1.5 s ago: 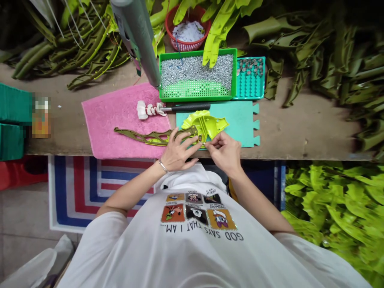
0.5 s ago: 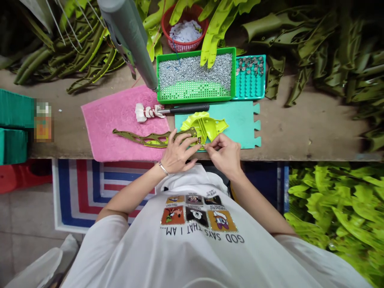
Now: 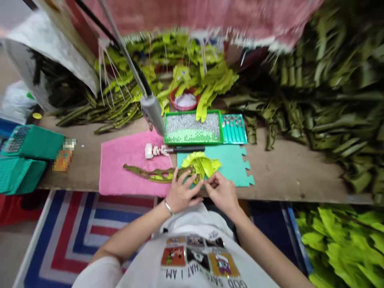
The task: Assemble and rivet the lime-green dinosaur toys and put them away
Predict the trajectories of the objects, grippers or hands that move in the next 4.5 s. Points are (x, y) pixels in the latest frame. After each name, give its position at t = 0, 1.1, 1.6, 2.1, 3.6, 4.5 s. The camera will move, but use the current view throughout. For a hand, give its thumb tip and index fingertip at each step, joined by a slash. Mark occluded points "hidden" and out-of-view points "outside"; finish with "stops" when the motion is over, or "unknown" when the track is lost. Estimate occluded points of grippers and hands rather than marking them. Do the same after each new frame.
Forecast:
olive-green slotted spine piece: (153, 174) (153, 174) (153, 174) (153, 174) (141, 168) (140, 166)
lime dinosaur head shell with blue eye: hidden (233, 88) (205, 163) (201, 160) (200, 166) (200, 165)
left hand: (203, 196)/(203, 181) (200, 196)/(205, 181) (200, 195)/(205, 180) (199, 196)/(206, 181) (183, 175)/(182, 165) (186, 174)/(183, 167)
right hand: (206, 181)/(209, 185) (244, 93)/(234, 82) (202, 157)/(203, 152) (218, 164)/(211, 150) (220, 169)/(216, 162) (219, 169)/(215, 163)

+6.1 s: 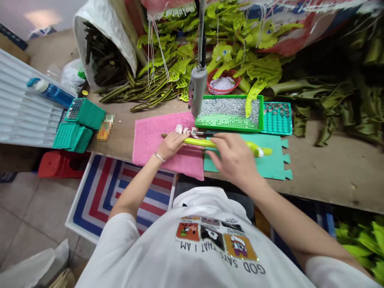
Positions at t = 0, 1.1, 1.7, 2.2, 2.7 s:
olive-green slotted spine piece: (167, 136) (178, 140) (176, 141) stops
lime dinosaur head shell with blue eye: (207, 144) (226, 156) (231, 156) (231, 156) (228, 158)
long olive-green tail spine piece: (300, 120) (300, 120) (304, 110) (316, 154) (350, 170)
left hand: (185, 145)/(189, 136) (232, 176)/(232, 142) (226, 172)/(228, 143) (227, 171)/(232, 144) (225, 173)/(231, 149)
right hand: (209, 151)/(206, 142) (241, 146)/(239, 146) (299, 122)/(310, 116) (325, 165)/(311, 165) (266, 159)/(264, 151)

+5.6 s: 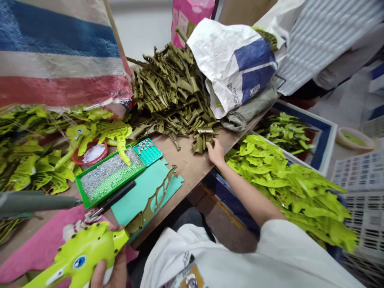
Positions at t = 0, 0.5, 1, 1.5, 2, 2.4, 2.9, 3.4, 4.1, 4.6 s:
olive-green slotted spine piece: hidden (12, 263) (6, 269) (5, 277) outside outside (24, 281) (33, 278) stops
lime dinosaur head shell with blue eye: (87, 254) (101, 237) (95, 237) (93, 242) (90, 245) (93, 250) (93, 256) (96, 251) stops
long olive-green tail spine piece: (153, 203) (157, 195) (154, 192) (156, 182) (156, 193) (163, 192) (160, 188) (153, 198) stops
short olive-green handle cover: (204, 142) (193, 150) (178, 151) (126, 216) (126, 230) (128, 234) (121, 239) hidden hidden hidden
left hand: (104, 252)/(97, 233) (114, 235)/(110, 226) (108, 241)/(107, 234) (112, 241)/(109, 228) (115, 244)/(113, 231) (118, 246)/(110, 238) (142, 260)/(144, 249) (144, 222)/(141, 209) (147, 220)/(142, 207) (149, 219)/(144, 206)
right hand: (208, 141)/(211, 138) (196, 155)/(193, 146) (176, 157)/(176, 143) (126, 222)/(125, 192) (127, 237)/(125, 227) (130, 243)/(124, 233) (127, 242)/(126, 233) (164, 152)/(161, 154) (114, 153)/(115, 153) (113, 146)/(113, 147)

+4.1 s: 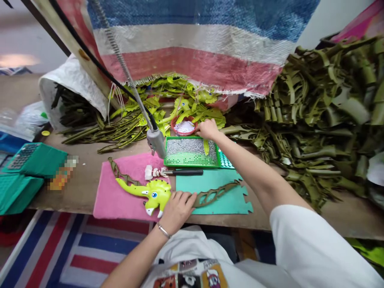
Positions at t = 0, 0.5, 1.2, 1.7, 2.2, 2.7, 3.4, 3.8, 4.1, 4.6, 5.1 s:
long olive-green tail spine piece: (211, 195) (211, 195) (211, 195) (211, 195) (211, 195) (211, 195) (211, 195) (221, 187) (221, 190) (223, 190) (229, 192)
lime tail shell, hollow inner half: hidden (195, 133) (211, 133) (191, 128) (196, 136) (203, 153) (245, 208) (213, 208) (216, 206) (213, 200) (215, 200)
left hand: (193, 206)/(196, 193) (195, 206)/(197, 194) (193, 206)/(196, 193) (196, 208)/(197, 193) (199, 193)/(199, 181) (190, 174)/(184, 159) (201, 215)/(199, 189) (195, 208)/(194, 195) (192, 207)/(192, 197) (196, 219)/(196, 194) (197, 211)/(198, 194)
right hand: (196, 132)/(195, 133) (200, 127)/(198, 127) (224, 134)/(220, 132) (204, 126)/(200, 126) (206, 145)/(200, 146) (222, 151)/(220, 149) (237, 214)/(236, 209) (217, 214)/(217, 210) (211, 219)/(210, 199) (210, 210)/(210, 197) (211, 211)/(211, 200)

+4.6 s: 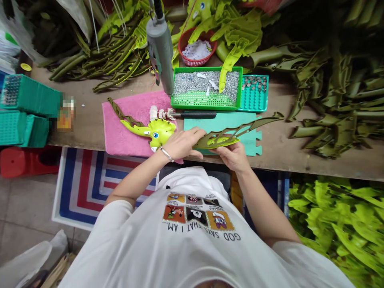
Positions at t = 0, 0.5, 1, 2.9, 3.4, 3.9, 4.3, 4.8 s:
long olive-green tail spine piece: (235, 131) (241, 134) (240, 131) (219, 134) stops
lime tail shell, hollow inner half: (221, 142) (223, 142) (229, 137) (224, 135) stops
left hand: (201, 157)/(203, 136) (203, 152)/(205, 137) (202, 149)/(205, 138) (235, 164)/(240, 167) (241, 165)/(243, 165) (242, 167)/(249, 163) (240, 165)/(248, 162) (239, 165)/(249, 162)
right hand: (218, 148)/(218, 139) (219, 149)/(219, 142) (221, 138)/(227, 134) unknown

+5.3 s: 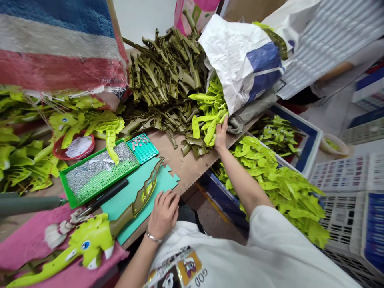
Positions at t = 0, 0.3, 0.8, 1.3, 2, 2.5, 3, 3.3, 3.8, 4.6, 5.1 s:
bunch of lime tail shells: (210, 110) (205, 113) (204, 126) stops
lime tail shell, smooth outer half: hidden hidden (217, 135) (217, 146) (151, 194) (147, 204) (145, 205) (148, 200) (146, 200) stops
left hand: (176, 205)/(180, 196) (177, 205)/(180, 197) (176, 206)/(181, 199) (164, 225)/(170, 217) (133, 226)/(119, 208) (145, 221)/(143, 202) (142, 215)/(143, 209) (142, 216)/(140, 212) stops
right hand: (220, 123)/(225, 115) (198, 127)/(205, 118) (211, 140)/(216, 135) (223, 149)/(220, 142) (154, 199)/(149, 189) (149, 205)/(141, 202) (149, 206)/(139, 205) (156, 188)/(158, 172) (151, 188)/(157, 185) stops

